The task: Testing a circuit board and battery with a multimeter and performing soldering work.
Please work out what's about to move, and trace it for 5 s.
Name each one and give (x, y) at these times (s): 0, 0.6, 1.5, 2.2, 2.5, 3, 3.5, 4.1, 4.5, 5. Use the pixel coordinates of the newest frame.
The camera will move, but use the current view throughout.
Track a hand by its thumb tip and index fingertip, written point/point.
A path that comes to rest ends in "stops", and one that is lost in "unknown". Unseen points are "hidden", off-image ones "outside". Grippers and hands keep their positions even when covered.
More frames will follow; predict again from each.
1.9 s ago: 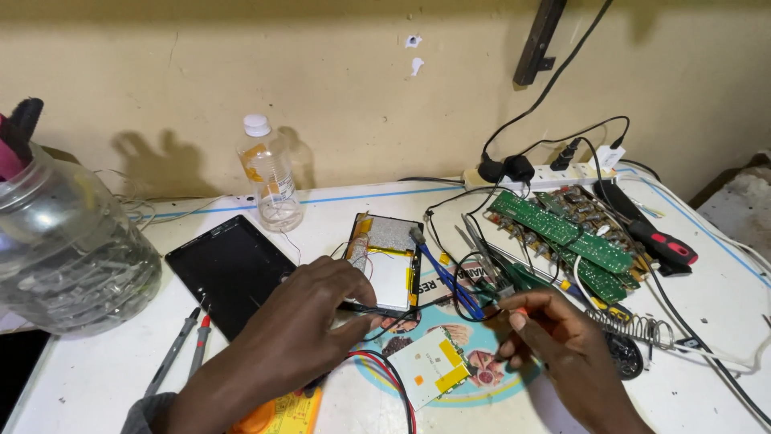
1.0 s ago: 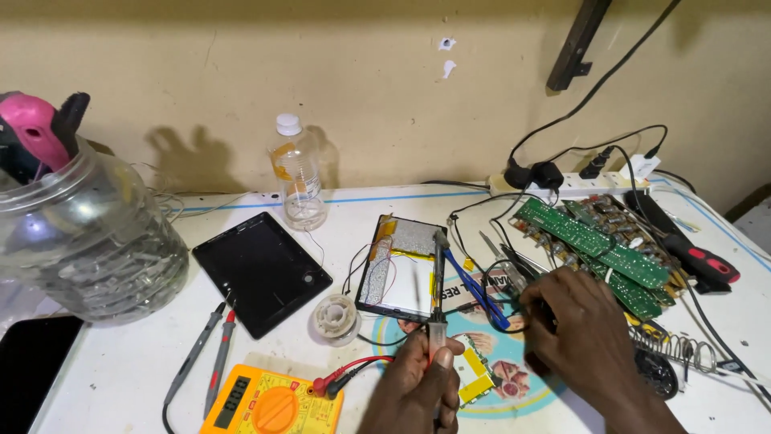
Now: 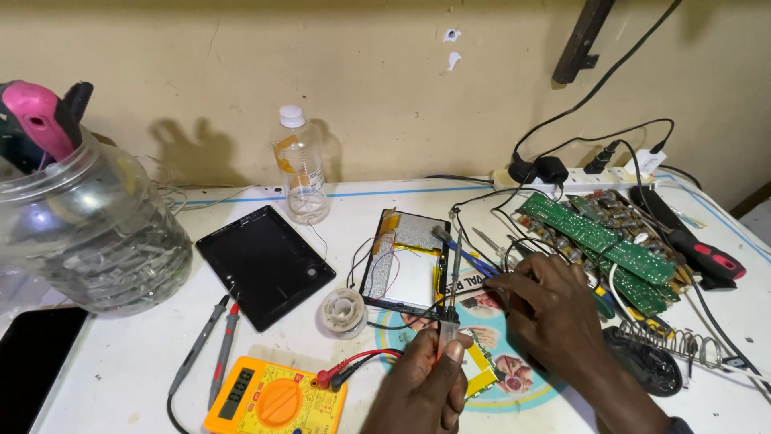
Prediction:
soldering iron with clear and orange handle: (447, 338) (447, 339) (447, 338) (451, 342) (456, 349) (460, 355) (455, 343) (455, 340) (450, 341) (448, 343)
blue-handled brush: (475, 259) (473, 252) (497, 236) (504, 237) stops
left hand: (457, 336)/(476, 348) (461, 336)/(476, 353) (461, 336)/(477, 346) (463, 336)/(465, 352) (460, 347)/(470, 354) (463, 355)/(464, 365) (452, 339)/(462, 366) (455, 335)/(462, 359) (441, 323)/(464, 369) (438, 320)/(470, 362)
right hand: (512, 309)/(492, 282) (494, 288)/(488, 279) (501, 304)/(492, 283) (498, 305)/(512, 310) (517, 284)/(509, 281) (555, 265)/(546, 257) (518, 304)/(508, 285) (530, 285)/(532, 268) (511, 294)/(492, 283) (516, 284)/(516, 270)

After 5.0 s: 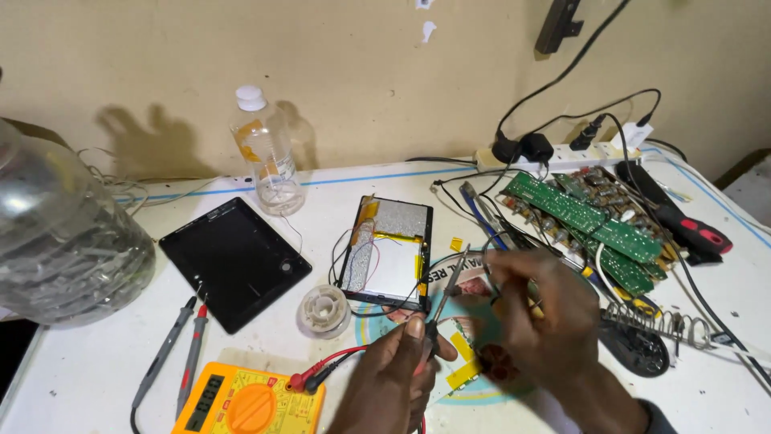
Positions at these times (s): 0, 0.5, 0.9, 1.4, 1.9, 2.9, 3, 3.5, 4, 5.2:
soldering iron with clear and orange handle: (429, 336) (430, 339) (421, 335) (422, 332) (419, 338) (420, 328) (416, 327) (414, 331) (420, 336) (433, 342)
left hand: (417, 314)/(452, 355) (414, 310)/(449, 355) (413, 304)/(449, 342) (407, 301)/(435, 352) (406, 299)/(445, 354) (441, 320)/(431, 337) (437, 318)/(435, 334) (437, 318)/(429, 337) (448, 332)/(429, 338) (446, 343)/(436, 362)
right hand: (500, 271)/(499, 257) (521, 241)/(509, 229) (529, 235)/(529, 226) (518, 244)/(516, 237) (483, 275)/(481, 264) (505, 259)/(509, 240) (486, 287)/(481, 273) (479, 274)/(475, 264) (515, 244)/(513, 245) (495, 274)/(498, 262)

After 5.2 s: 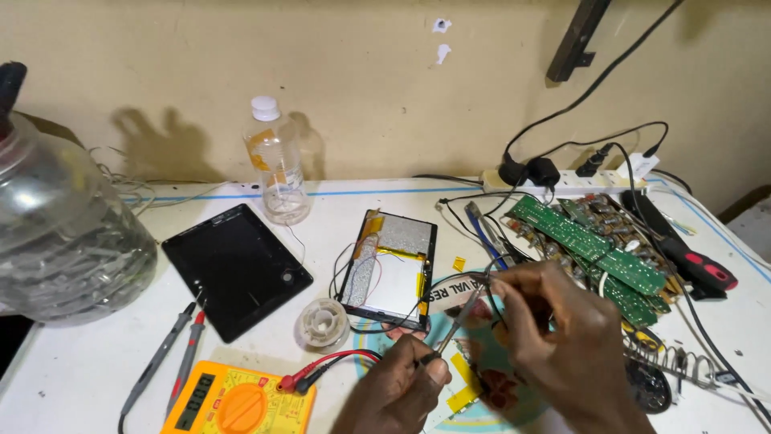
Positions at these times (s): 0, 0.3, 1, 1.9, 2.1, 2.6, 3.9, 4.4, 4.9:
soldering iron with clear and orange handle: (431, 359) (429, 358) (459, 329) (549, 326) (533, 337) (533, 325) (600, 396) (589, 411) (585, 414)
white spool of solder wire: (323, 324) (323, 324) (323, 324) (368, 329) (423, 365) (431, 375) (435, 394) hidden hidden
left hand: (444, 362)/(433, 380) (443, 351)/(432, 376) (416, 301)/(457, 297) (399, 348)/(403, 345) (457, 361)/(457, 368) (470, 372)/(459, 375) (453, 378)/(440, 378) stops
right hand: (498, 294)/(501, 282) (501, 289)/(501, 286) (456, 370)/(476, 352) (542, 356)/(532, 337) (507, 365)/(520, 349) (509, 357)/(520, 338) (603, 408)/(610, 381) (593, 417)/(595, 400) (589, 422)/(590, 401)

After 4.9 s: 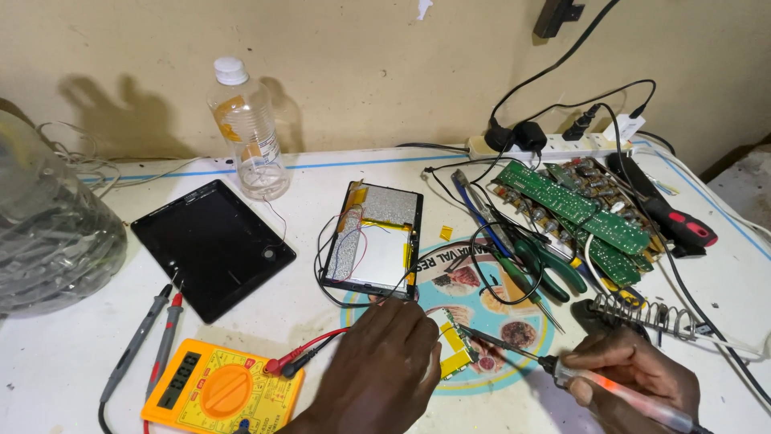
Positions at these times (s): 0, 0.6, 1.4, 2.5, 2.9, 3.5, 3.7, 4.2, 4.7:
left hand: (434, 347)/(428, 342) (435, 344)/(429, 342) (428, 348)/(429, 345) (440, 337)/(434, 341) (441, 341)/(432, 344) (428, 344)/(434, 341) (422, 341)/(437, 337) (424, 340)/(441, 332) (410, 312)/(394, 301)

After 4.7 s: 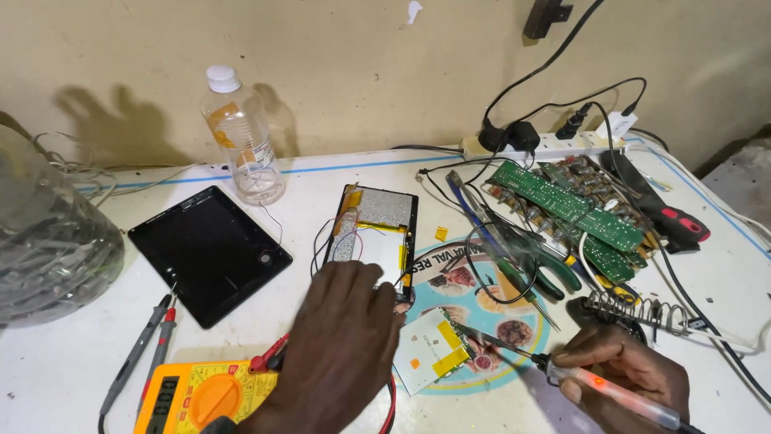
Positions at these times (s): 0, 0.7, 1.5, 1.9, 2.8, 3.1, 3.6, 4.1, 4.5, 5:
left hand: (404, 315)/(388, 304) (462, 382)/(422, 342) (461, 377)/(424, 335) (457, 379)/(423, 336) (454, 380)/(417, 342) (457, 379)/(420, 344) (456, 380)/(421, 341) (457, 381)/(420, 343) stops
right hand: (560, 379)/(559, 360) (556, 376)/(556, 358) (556, 374)/(558, 352) (555, 376)/(554, 358) (552, 374)/(550, 360) (553, 374)/(557, 360) (550, 386)/(567, 375) (555, 390)/(572, 364) (552, 386)/(560, 371) (551, 381)/(554, 363)

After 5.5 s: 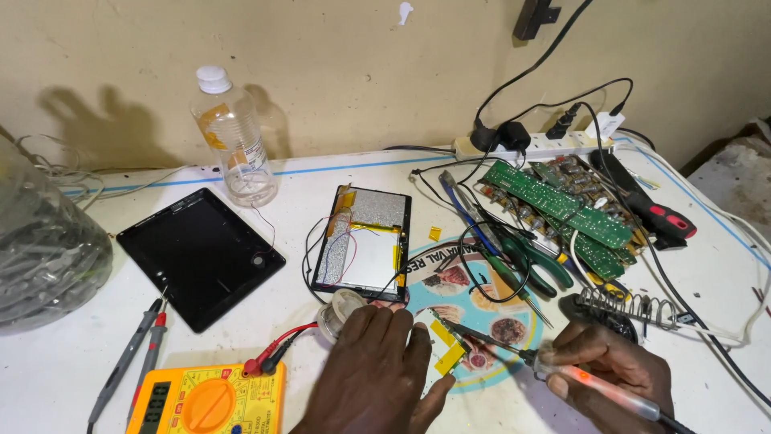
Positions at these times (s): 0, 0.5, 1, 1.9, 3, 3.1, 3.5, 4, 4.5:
soldering iron with clear and orange handle: (547, 364) (549, 363) (547, 364) (547, 365) (545, 354) (537, 353) (536, 340) (533, 326) (532, 323)
flat white battery with yellow tape: (440, 348) (440, 348) (440, 349) (440, 349) (437, 342) (433, 342) (431, 333) stops
left hand: (455, 377)/(417, 342) (456, 378)/(417, 346) (456, 378)/(417, 344) (456, 377)/(418, 342) (455, 367)/(417, 331) (452, 365)/(414, 324) (448, 361)/(413, 317) (447, 353)/(414, 311) (447, 353)/(414, 311)
right hand: (548, 377)/(548, 358) (550, 377)/(551, 360) (550, 377)/(550, 358) (550, 377)/(549, 358) (548, 368)/(547, 346) (540, 366)/(538, 348) (544, 354)/(544, 341) (542, 338)/(539, 327) (540, 334)/(538, 324)

